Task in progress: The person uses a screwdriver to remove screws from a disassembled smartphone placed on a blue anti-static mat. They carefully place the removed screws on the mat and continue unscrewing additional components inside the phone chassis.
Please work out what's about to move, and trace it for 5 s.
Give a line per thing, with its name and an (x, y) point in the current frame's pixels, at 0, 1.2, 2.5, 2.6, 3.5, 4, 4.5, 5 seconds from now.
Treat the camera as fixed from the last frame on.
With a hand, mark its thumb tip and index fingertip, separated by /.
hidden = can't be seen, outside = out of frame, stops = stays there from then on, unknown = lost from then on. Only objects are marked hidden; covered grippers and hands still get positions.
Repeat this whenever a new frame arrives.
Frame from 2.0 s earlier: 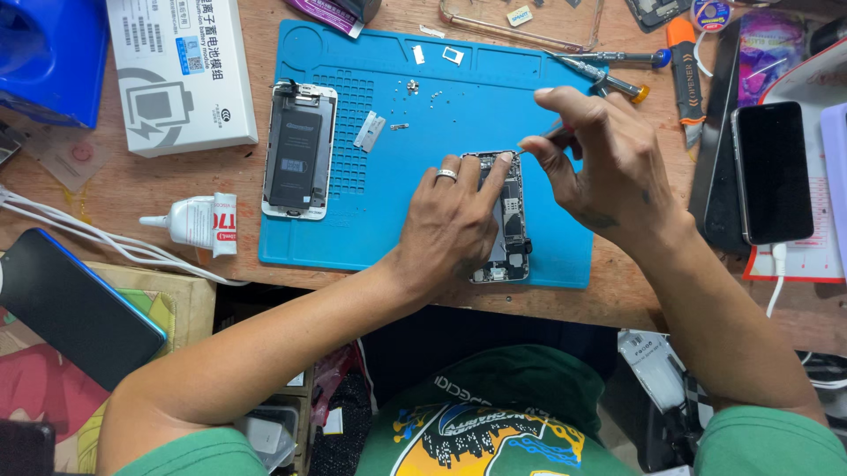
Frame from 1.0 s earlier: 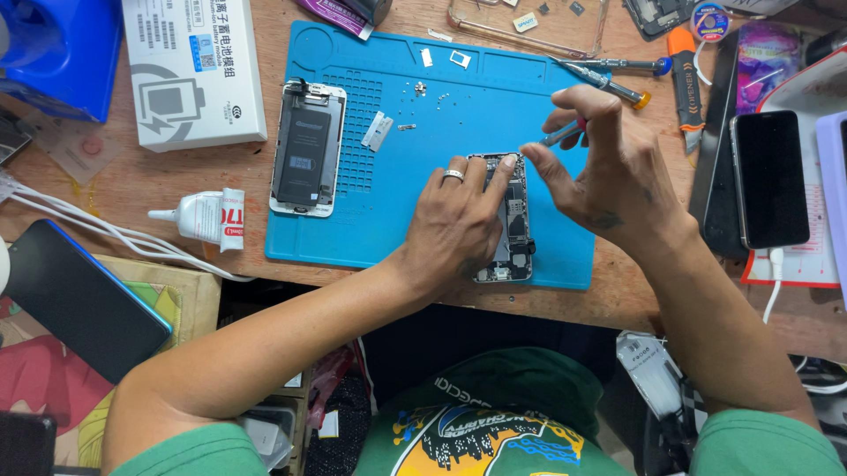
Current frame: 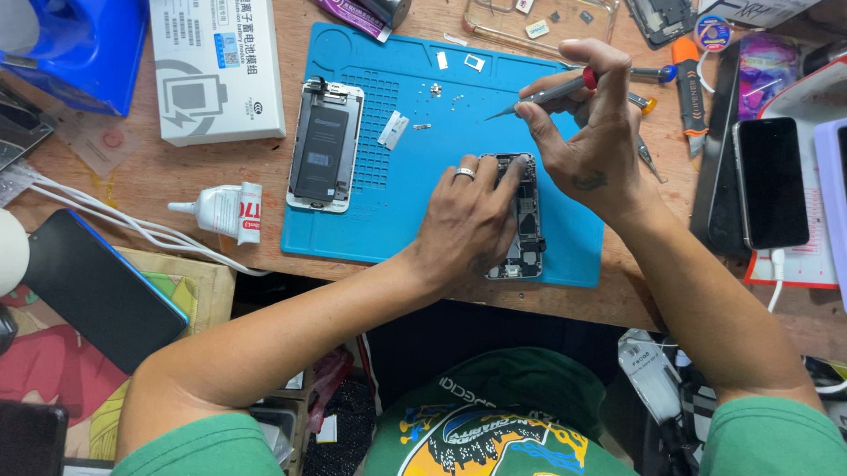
red-capped precision screwdriver: (548, 95) (593, 126) (591, 128) (590, 129) (561, 144) (561, 145) (545, 142) (544, 142)
right hand: (521, 103)/(570, 61) (572, 136)/(623, 87) (570, 138)/(617, 90) (568, 139)/(616, 91) (542, 157)/(569, 103) (543, 157)/(566, 103) (534, 158)/(538, 96) (533, 154)/(540, 96)

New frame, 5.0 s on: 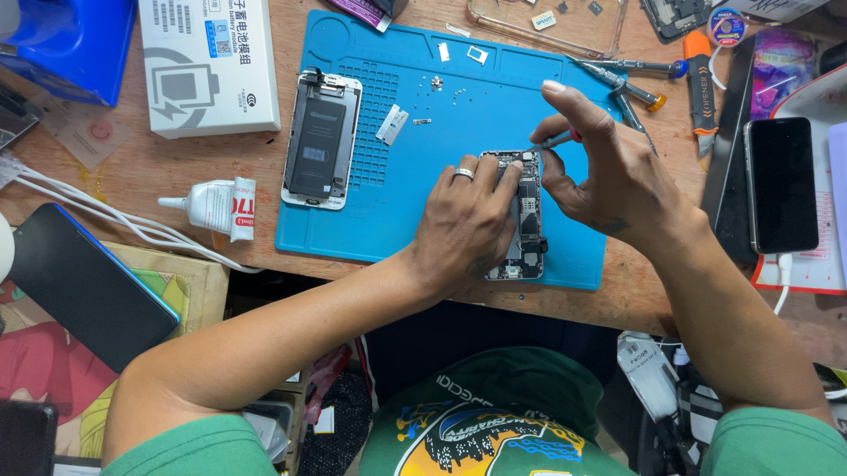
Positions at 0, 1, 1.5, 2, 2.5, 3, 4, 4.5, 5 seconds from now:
red-capped precision screwdriver: (556, 140) (551, 132) (551, 132) (558, 131) (557, 132) (561, 136) (580, 135) (605, 134) (575, 158)
left hand: (500, 206)/(511, 162) (499, 211)/(510, 162) (499, 209)/(511, 161) (498, 211)/(511, 161) (497, 208)/(510, 159) (496, 209)/(511, 160) (488, 202)/(499, 171) (485, 180)/(489, 167) (471, 173)/(482, 155)
right hand: (542, 151)/(555, 92) (536, 138)/(541, 82) (540, 149)/(541, 91) (542, 148)/(550, 87) (533, 150)/(547, 88) (528, 154)/(549, 95) (547, 134)/(582, 92) (576, 134)/(625, 92) (545, 172)/(580, 119)

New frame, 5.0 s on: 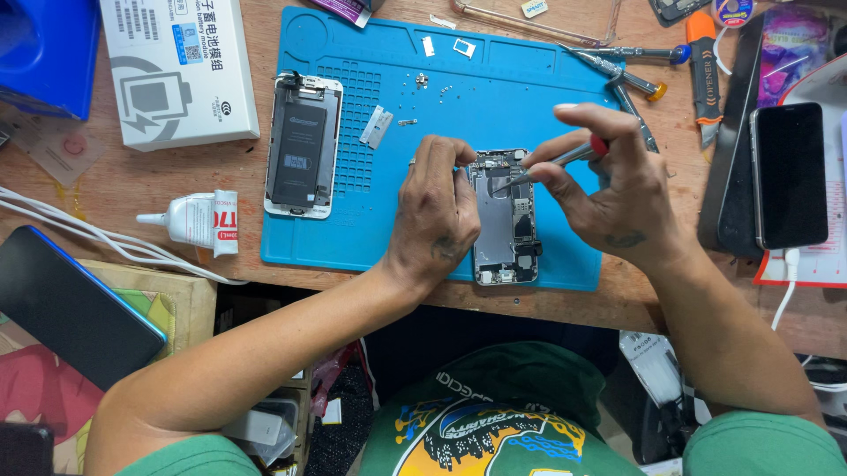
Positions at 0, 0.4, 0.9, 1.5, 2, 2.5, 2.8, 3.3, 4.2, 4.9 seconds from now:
red-capped precision screwdriver: (562, 159) (590, 135) (585, 139) (587, 141) (601, 138) (606, 129) (608, 132) (597, 138) (575, 144) (575, 132)
left hand: (456, 175)/(465, 156) (478, 199)/(484, 134) (478, 209)/(505, 156) (472, 171)/(477, 161) (464, 211)/(486, 175) (472, 203)/(484, 179) (463, 176)/(436, 192) (481, 191)/(462, 154) (480, 193)/(464, 156) (473, 190)/(472, 165)
right hand: (531, 174)/(566, 117) (555, 140)/(597, 89) (553, 142)/(597, 98) (553, 146)/(596, 104) (569, 140)/(617, 90) (577, 127)/(630, 82) (580, 130)/(631, 90) (564, 142)/(612, 99) (545, 149)/(583, 108) (552, 127)/(598, 89)

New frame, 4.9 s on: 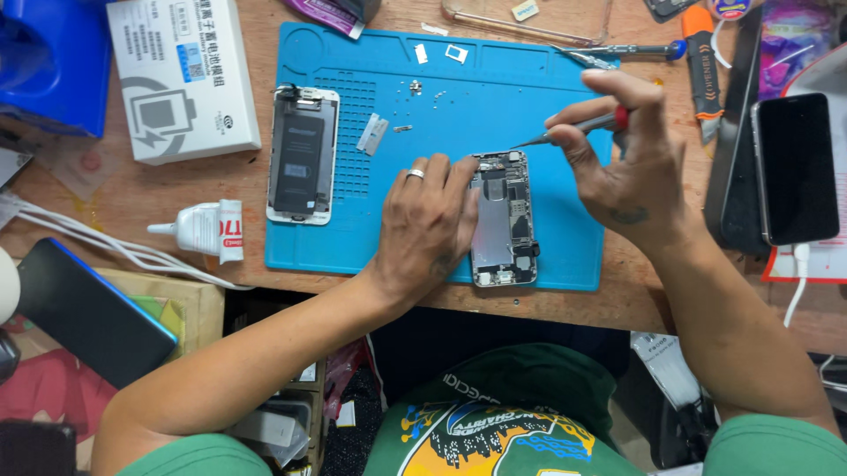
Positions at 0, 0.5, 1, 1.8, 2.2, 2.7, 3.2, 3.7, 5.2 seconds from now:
red-capped precision screwdriver: (572, 131) (632, 110) (604, 131) (581, 133) (607, 116) (608, 115) (607, 118) (607, 121) (595, 126)
small metal bracket: (402, 128) (402, 128) (402, 128) (402, 128) (398, 127) (423, 141) (451, 156) (482, 173) (426, 157)
left hand: (473, 192)/(471, 167) (386, 95)/(381, 96) (412, 134)/(405, 121) (395, 132)/(389, 120) (393, 128)/(386, 126) (400, 130)/(389, 130) (451, 156)/(447, 158) (472, 171)/(473, 163) (403, 84)/(402, 68)
right hand: (549, 127)/(592, 87) (610, 101)/(675, 33) (572, 122)/(603, 50) (550, 137)/(573, 70) (569, 112)/(637, 37) (574, 106)/(646, 44) (569, 104)/(638, 48) (564, 117)/(630, 53) (552, 114)/(610, 38)

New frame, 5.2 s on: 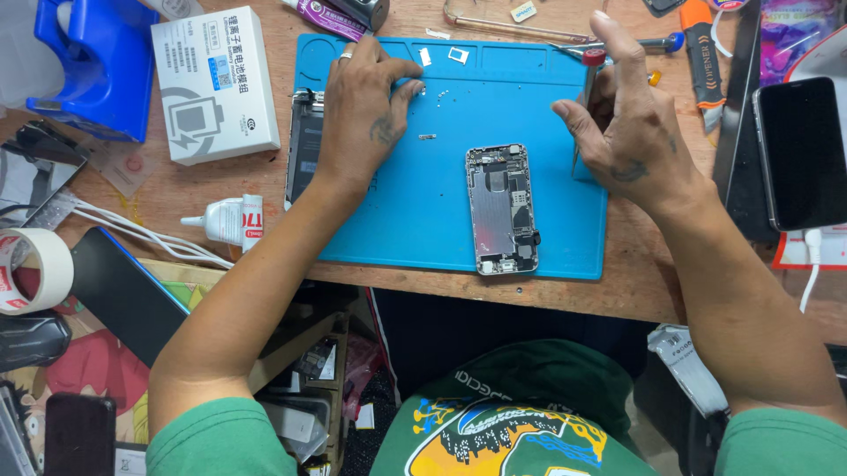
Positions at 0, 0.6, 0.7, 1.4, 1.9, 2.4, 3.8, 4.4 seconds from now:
red-capped precision screwdriver: (586, 103) (577, 105) (576, 103) (581, 101) (578, 102) (591, 126) (569, 95) (569, 95)
black-capped precision screwdriver: hidden hidden hidden hidden hidden (630, 86) (525, 65) (506, 61)
open smartphone chassis: (502, 210) (502, 210) (502, 210) (502, 210) (502, 210) (502, 210) (520, 214) (521, 214)
left hand: (420, 87)/(419, 74) (425, 81)/(423, 75) (428, 84)/(428, 78) (417, 85)/(417, 84) (425, 83)/(423, 79) (479, 152)/(479, 145) (492, 185)/(484, 181) (495, 182)/(483, 182)
right hand: (557, 104)/(603, 28) (551, 113)/(576, 43) (549, 114)/(575, 45) (553, 111)/(582, 42) (552, 111)/(582, 44) (561, 129)/(577, 83) (519, 84)/(552, 10) (498, 77)/(533, 8)

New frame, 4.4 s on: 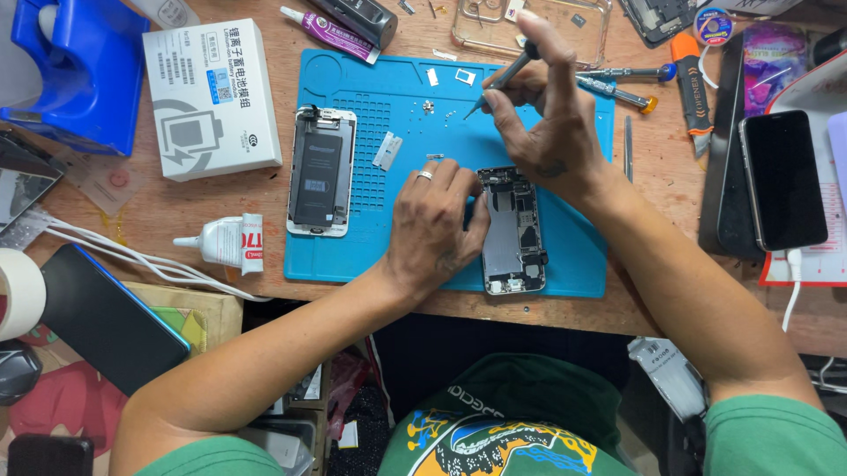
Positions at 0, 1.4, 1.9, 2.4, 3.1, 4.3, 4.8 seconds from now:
black-capped precision screwdriver: (502, 79) (562, 137) (558, 149) (555, 151) (551, 150) (528, 158) (533, 159)
small metal bracket: (434, 156) (492, 172) (493, 177) hidden hidden hidden hidden
left hand: (484, 197)/(473, 198) (492, 184)/(481, 182) (493, 190)/(487, 184) (493, 200)/(485, 172) stops
right hand: (490, 93)/(531, 31) (541, 153)/(611, 90) (538, 165)/(606, 103) (533, 171)/(599, 108) (532, 166)/(573, 109) (527, 166)/(529, 126) (519, 171)/(532, 127)

